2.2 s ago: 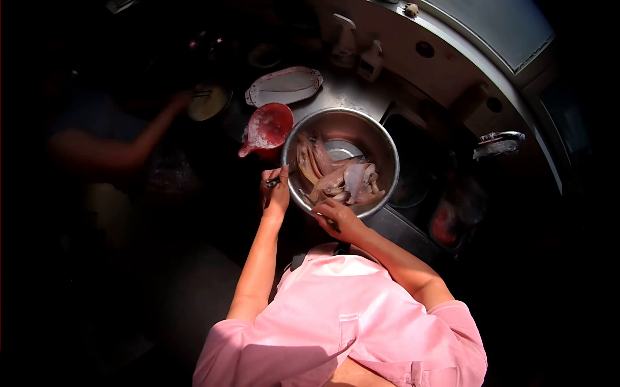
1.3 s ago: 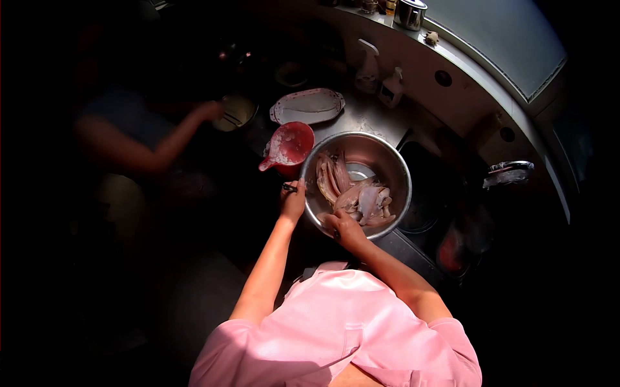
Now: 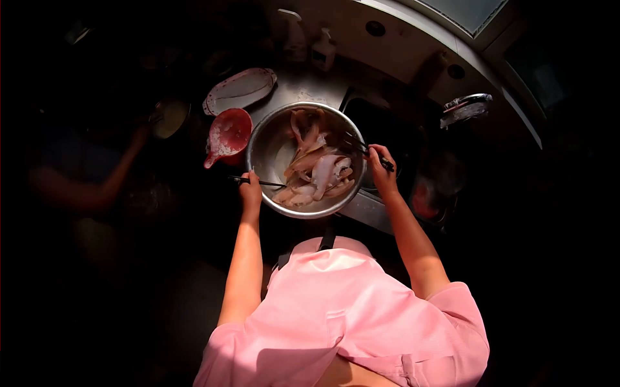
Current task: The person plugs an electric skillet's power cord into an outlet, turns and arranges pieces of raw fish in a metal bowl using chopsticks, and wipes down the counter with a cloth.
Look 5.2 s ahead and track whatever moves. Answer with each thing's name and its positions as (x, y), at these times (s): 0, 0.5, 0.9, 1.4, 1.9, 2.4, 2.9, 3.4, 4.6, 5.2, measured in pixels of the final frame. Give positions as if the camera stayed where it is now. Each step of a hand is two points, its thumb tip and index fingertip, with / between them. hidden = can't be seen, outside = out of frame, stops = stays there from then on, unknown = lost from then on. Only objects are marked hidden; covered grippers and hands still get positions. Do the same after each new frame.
pair of black chopsticks: (370, 152) (339, 176) (289, 203) (289, 192) (344, 161) (351, 174) (318, 164) (322, 197) (348, 176) (316, 167)
raw fish pieces: (314, 166) (299, 170) (303, 164) (303, 163) (309, 164) (307, 163) (293, 161) (297, 159) (302, 161) (295, 163)
right hand: (369, 150)/(368, 147) (319, 169)/(317, 167) (281, 203)/(278, 200) (283, 188)/(279, 181) (343, 162)/(342, 156) (353, 165)/(347, 166) (321, 160)/(316, 160) (318, 200)/(315, 194) (346, 169)/(341, 170) (313, 160)/(309, 162)

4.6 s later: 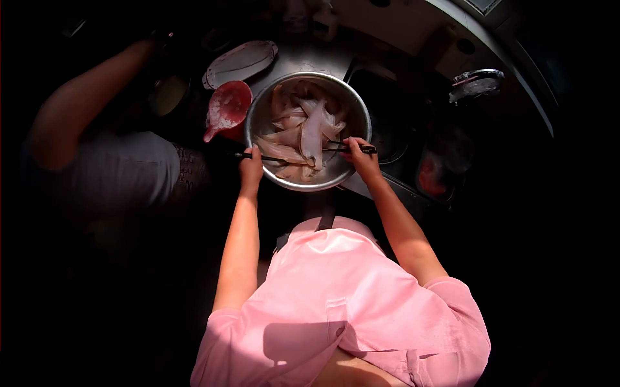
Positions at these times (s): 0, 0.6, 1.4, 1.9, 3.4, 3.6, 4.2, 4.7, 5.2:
pair of black chopsticks: (352, 148) (317, 136) (342, 170) (304, 143) (297, 165) (303, 157) (337, 120) (328, 147) (337, 152)
raw fish pieces: (304, 132) (296, 133) (311, 131) (314, 121) (299, 134) (296, 131) (291, 138) stops
left hand: (255, 146)/(259, 153) (257, 146)/(259, 153) (257, 145)/(260, 154) (253, 148)/(259, 154) (264, 151)/(261, 144) (267, 154)/(264, 146) stops
right hand: (350, 140)/(344, 142) (314, 129)/(310, 132) (343, 168)/(342, 165) (303, 148)/(302, 144) (298, 169)/(298, 166) (303, 160)/(305, 156) (342, 113)/(341, 114) (333, 146)/(332, 145) (346, 152)/(344, 151)

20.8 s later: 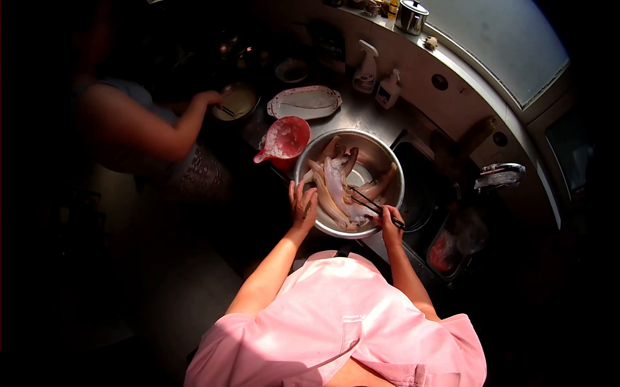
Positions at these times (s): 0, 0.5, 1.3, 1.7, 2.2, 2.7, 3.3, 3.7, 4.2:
pair of black chopsticks: (377, 208) (379, 208) (330, 204) (342, 197) (402, 189) (388, 185) (362, 197) (380, 184) (365, 145)
slim black utensil: hidden (306, 205) (299, 195) (300, 194) (302, 193) (305, 192) (302, 193) stops
raw fish pieces: (338, 187) (338, 187) (348, 180) (357, 169) (356, 177) (352, 178) (351, 178) (347, 178) (348, 183)
right hand: (385, 209)/(382, 207) (386, 209)/(383, 208) (329, 220)/(327, 214) (342, 198)/(341, 188) (405, 185)/(404, 183) (389, 177)/(384, 179) (360, 192)/(358, 193) (379, 182)/(378, 182) (358, 146)/(358, 144)

